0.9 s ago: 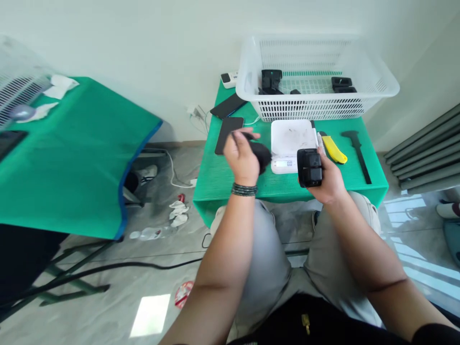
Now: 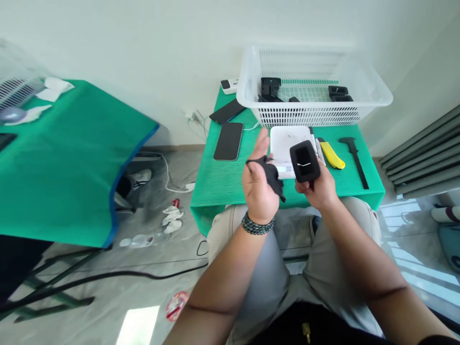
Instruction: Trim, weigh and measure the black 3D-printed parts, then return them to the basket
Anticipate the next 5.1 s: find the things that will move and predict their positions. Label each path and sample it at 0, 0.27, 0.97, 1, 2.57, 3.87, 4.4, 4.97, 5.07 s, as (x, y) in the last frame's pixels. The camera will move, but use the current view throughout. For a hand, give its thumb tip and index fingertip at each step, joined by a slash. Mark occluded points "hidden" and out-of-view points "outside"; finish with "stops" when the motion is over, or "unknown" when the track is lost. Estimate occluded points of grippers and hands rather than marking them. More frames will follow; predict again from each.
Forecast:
black 3D-printed part: (305, 162) (316, 180) (317, 172) (320, 172) (333, 168) (340, 180) (313, 139) (317, 130) (316, 133)
small black cloth: (270, 176) (278, 175) (303, 172) (302, 171) (252, 142) (276, 197) (251, 150) (246, 150) (246, 150)
left hand: (253, 167)/(271, 135) (327, 188)/(321, 148) (291, 182)/(300, 168) (316, 192)/(314, 174) (244, 143)/(243, 146) (274, 202)/(269, 204) (248, 151)/(249, 149) (309, 149)/(310, 138) (312, 153)/(313, 143)
right hand: (310, 153)/(298, 158) (303, 162)/(296, 152) (305, 165)/(295, 174) (307, 165)/(295, 170) (339, 159)/(332, 169) (351, 166)/(343, 175) (323, 128)/(316, 130) (324, 123)/(318, 116) (322, 125)/(318, 119)

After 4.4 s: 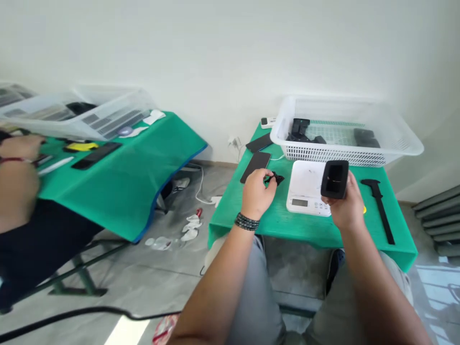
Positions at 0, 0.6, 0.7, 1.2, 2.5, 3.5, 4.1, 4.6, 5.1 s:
black 3D-printed part: (335, 179) (340, 171) (338, 174) (331, 176) (310, 165) (293, 164) (296, 169) (305, 174) (309, 177)
white marker with black cap: hidden hidden hidden hidden (337, 186) (337, 186) (340, 185) (361, 190) (377, 194)
left hand: (272, 180)/(274, 178) (330, 188)/(332, 177) (333, 192)/(335, 181) (330, 193)/(335, 186) (301, 165)/(297, 176) (291, 168)/(290, 167) (282, 157)/(284, 177) (298, 171)/(300, 180) (297, 171)/(302, 182)
right hand: (346, 171)/(338, 171) (347, 166)/(342, 158) (345, 168)/(342, 160) (332, 169)/(333, 163) (341, 199)/(336, 188) (341, 193)/(338, 188) (347, 177)/(347, 162) (334, 178)/(331, 174) (359, 173)/(356, 169)

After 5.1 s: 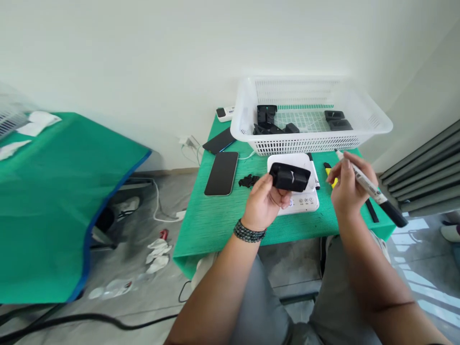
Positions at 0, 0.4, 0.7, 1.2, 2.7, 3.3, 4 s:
black 3D-printed part: (290, 177) (280, 170) (275, 167) (279, 175) (299, 199) (276, 173) (287, 166)
white marker with black cap: (369, 187) (331, 222) (327, 199) (347, 199) (358, 208) (351, 177) (334, 167)
left hand: (275, 175)/(283, 184) (268, 170)/(265, 179) (263, 170)/(260, 180) (259, 173)/(266, 180) (305, 203)/(304, 208) (274, 176)/(275, 175) (281, 180)/(290, 174)
right hand: (344, 164)/(340, 159) (296, 196)/(299, 193) (295, 193)/(304, 203) (312, 180)/(316, 186) (316, 176)/(319, 188) (357, 172)/(343, 158) (319, 176)/(312, 168)

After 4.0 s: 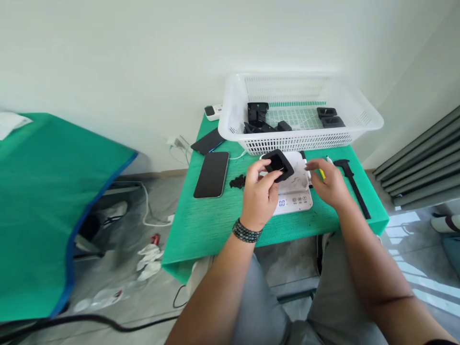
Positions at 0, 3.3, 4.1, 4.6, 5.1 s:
black 3D-printed part: (278, 165) (323, 111) stops
black 3D-printed part: (284, 127) (284, 127) (265, 102) (275, 155) (315, 217)
left hand: (273, 180)/(282, 173) (304, 213)/(310, 212) (296, 209)/(305, 208) (275, 194)/(277, 185) (308, 222)/(315, 204)
right hand: (312, 175)/(305, 166) (315, 110)/(317, 106) (271, 116)/(264, 96) (279, 158)/(294, 142) (313, 217)/(333, 196)

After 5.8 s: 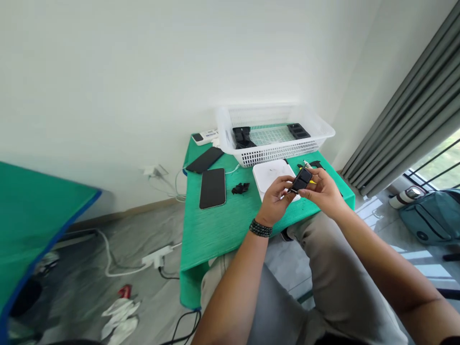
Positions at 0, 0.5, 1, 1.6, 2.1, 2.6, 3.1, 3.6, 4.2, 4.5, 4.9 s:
black 3D-printed part: (301, 180) (293, 173) (285, 177) (282, 173) (270, 164) (272, 168) (268, 167) (276, 168) (277, 176) (270, 170) (274, 170)
left hand: (297, 191)/(297, 188) (284, 179)/(280, 167) (278, 179)/(268, 171) (277, 178)/(266, 167) (263, 174)/(259, 167) (260, 176)/(259, 164) (264, 172)/(251, 162) (272, 175)/(269, 169) (276, 175)/(276, 175) (269, 171)/(269, 171) (271, 172)/(273, 172)
right hand: (296, 193)/(306, 173) (297, 173)/(303, 169) (288, 179)/(297, 169) (283, 177)/(288, 161) (271, 172)/(268, 153) (276, 174)/(269, 157) (272, 173)/(270, 153) (279, 163)/(276, 150) (282, 166)/(278, 156) (279, 168)/(278, 156) (282, 168)/(288, 164)

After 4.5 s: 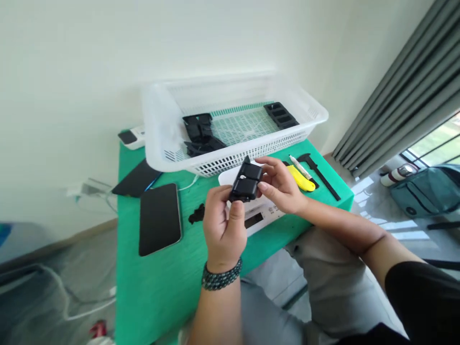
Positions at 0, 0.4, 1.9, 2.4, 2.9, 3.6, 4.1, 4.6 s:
black 3D-printed part: (246, 180) (259, 191) (255, 185) (258, 184) (252, 187) (243, 189) (242, 187) (248, 174)
left hand: (238, 201)/(241, 192) (241, 201)/(247, 194) (230, 189)/(246, 187) (246, 192)/(237, 180) (230, 189)/(233, 192) (216, 194)/(231, 186) (235, 188)/(226, 214) (229, 193)/(220, 218)
right hand: (255, 188)/(253, 163) (259, 193)/(270, 177) (271, 187)/(264, 168) (268, 186)/(265, 170) (267, 176)/(260, 173) (255, 196)/(256, 180) (252, 179)/(268, 190) (263, 169)/(269, 170)

